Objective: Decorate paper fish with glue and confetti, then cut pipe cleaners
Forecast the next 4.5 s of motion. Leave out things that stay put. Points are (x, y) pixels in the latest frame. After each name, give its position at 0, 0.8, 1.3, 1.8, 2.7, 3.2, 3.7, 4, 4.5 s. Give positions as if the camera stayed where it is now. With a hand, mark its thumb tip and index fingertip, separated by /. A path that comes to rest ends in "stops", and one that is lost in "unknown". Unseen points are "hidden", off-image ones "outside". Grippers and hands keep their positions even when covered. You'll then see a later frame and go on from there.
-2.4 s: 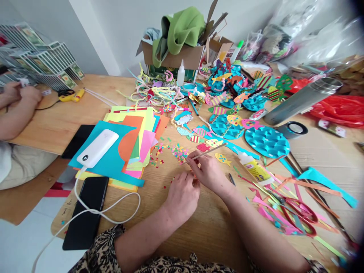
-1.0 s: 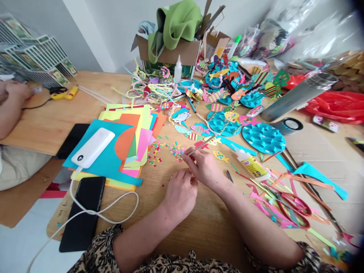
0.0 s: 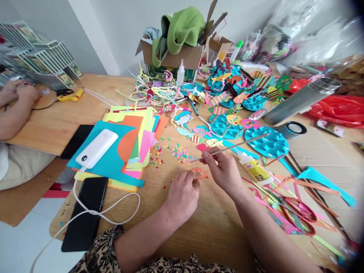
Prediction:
thin wooden stick: (230, 148) (230, 165) (228, 165) (227, 164) (226, 165) (233, 162) (227, 164) (224, 164) (233, 160)
left hand: (195, 184)/(197, 183) (195, 185)/(200, 182) (195, 185)/(199, 181) (195, 185)/(198, 182) (194, 185)/(199, 181) (194, 185)/(199, 181) (193, 185)/(198, 181) (193, 186)/(201, 176) (193, 187)/(202, 178)
right hand: (202, 152)/(202, 160) (211, 167)/(211, 176) (210, 168)/(210, 175) (209, 168)/(210, 176) (209, 168)/(209, 176) (212, 167)/(213, 176) (211, 167)/(211, 176) (210, 166)/(210, 176) (216, 163)/(216, 173)

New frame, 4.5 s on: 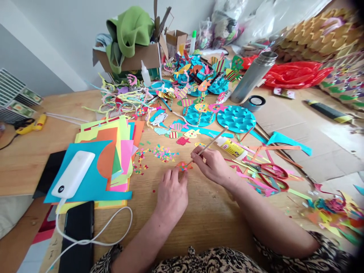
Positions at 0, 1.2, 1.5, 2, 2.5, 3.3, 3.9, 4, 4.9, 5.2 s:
thin wooden stick: (206, 147) (206, 149) (205, 150) (219, 149) (203, 177) (205, 170) (204, 174) (211, 172) stops
orange paper fish with confetti dots: (183, 166) (183, 166) (183, 166) (183, 166) (183, 166) (179, 157) (177, 157) (173, 157) (180, 159) (181, 160)
left hand: (180, 183)/(187, 172) (181, 184)/(187, 170) (181, 183)/(186, 171) (180, 183)/(185, 172) (172, 179)/(181, 171) (164, 155)/(170, 157) (171, 154)/(173, 159) (168, 154)/(170, 158) (177, 159)/(180, 158) (178, 160)/(179, 157)
right hand: (192, 154)/(195, 163) (191, 156)/(193, 165) (190, 156)/(192, 165) (199, 149)/(194, 153) (196, 166)/(191, 168) (199, 163)/(191, 161) (195, 161)/(189, 161) (194, 157)/(190, 158) (191, 160)/(189, 166) (186, 165)/(191, 170)

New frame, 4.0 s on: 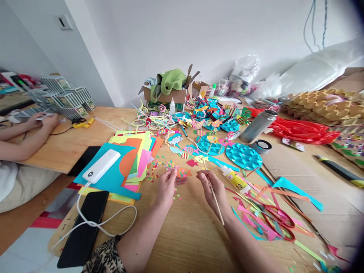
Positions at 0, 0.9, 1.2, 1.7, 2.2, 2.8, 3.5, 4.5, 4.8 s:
orange paper fish with confetti dots: (182, 173) (188, 177) stops
left hand: (180, 167)/(181, 172) (186, 174)/(188, 174) (187, 174)/(188, 174) (188, 175)/(189, 174) (192, 180)/(189, 184) (191, 181)/(190, 184) stops
right hand: (200, 175)/(197, 176) (197, 177)/(194, 184) (192, 181)/(196, 188) (192, 181)/(198, 190) (192, 181)/(198, 189) (191, 183)/(193, 188) stops

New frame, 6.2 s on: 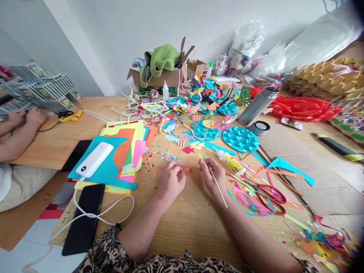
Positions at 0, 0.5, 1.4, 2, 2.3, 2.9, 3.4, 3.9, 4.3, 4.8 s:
thin wooden stick: (214, 178) (210, 179) (230, 161) (209, 176) (237, 169) (211, 179) (197, 169) (195, 168) (190, 170) (180, 176)
left hand: (182, 172)/(185, 174) (166, 160)/(165, 151) (153, 167)/(157, 159) (149, 161)/(156, 159) (149, 161)/(157, 158) (150, 161)/(158, 161) (147, 160)/(155, 158) stops
right hand: (200, 161)/(200, 169) (200, 163)/(197, 163) (204, 159)/(196, 163) (187, 175)/(182, 181) (212, 165)/(201, 170) (185, 173)/(183, 174) (178, 175)/(177, 182) (180, 173)/(179, 179) (172, 174)/(170, 180) (164, 183)/(164, 189)

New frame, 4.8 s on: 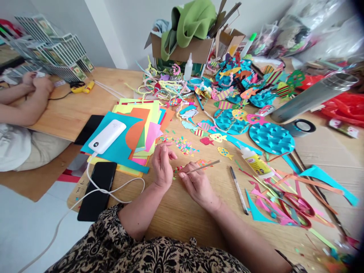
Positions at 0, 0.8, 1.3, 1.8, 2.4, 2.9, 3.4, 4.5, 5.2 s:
thin wooden stick: (198, 168) (220, 160) (246, 159) (236, 159) stops
left hand: (164, 146)/(172, 146) (165, 146)/(173, 145) (205, 174)/(207, 171) (206, 181)/(207, 173) (204, 179)/(207, 172) stops
right hand: (181, 173)/(179, 179) (202, 161)/(196, 169) (220, 158)/(215, 164) (217, 160)/(213, 167) (216, 159)/(213, 165) (216, 160)/(212, 165) (215, 160)/(211, 165) (217, 158)/(213, 165) (218, 159)/(214, 166)

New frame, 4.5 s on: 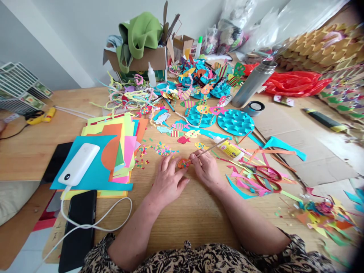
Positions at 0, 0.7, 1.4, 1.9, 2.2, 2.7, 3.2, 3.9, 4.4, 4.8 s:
thin wooden stick: (206, 152) (207, 152) (212, 166) (198, 172) (203, 174) (220, 185) (215, 179) stops
left hand: (187, 178)/(188, 171) (186, 179)/(188, 170) (186, 178)/(189, 169) (178, 170)/(180, 171) (175, 166)/(176, 162) (176, 165)/(175, 173) (177, 166)/(174, 172) (182, 170)/(178, 175) (182, 169)/(178, 174) (185, 173)/(183, 174)
right hand: (192, 155)/(191, 163) (193, 156)/(192, 164) (197, 151)/(194, 154) (193, 161)/(191, 163) (193, 161)/(192, 162) (193, 165)/(195, 163) (190, 166)/(193, 164) (188, 168)/(193, 165) stops

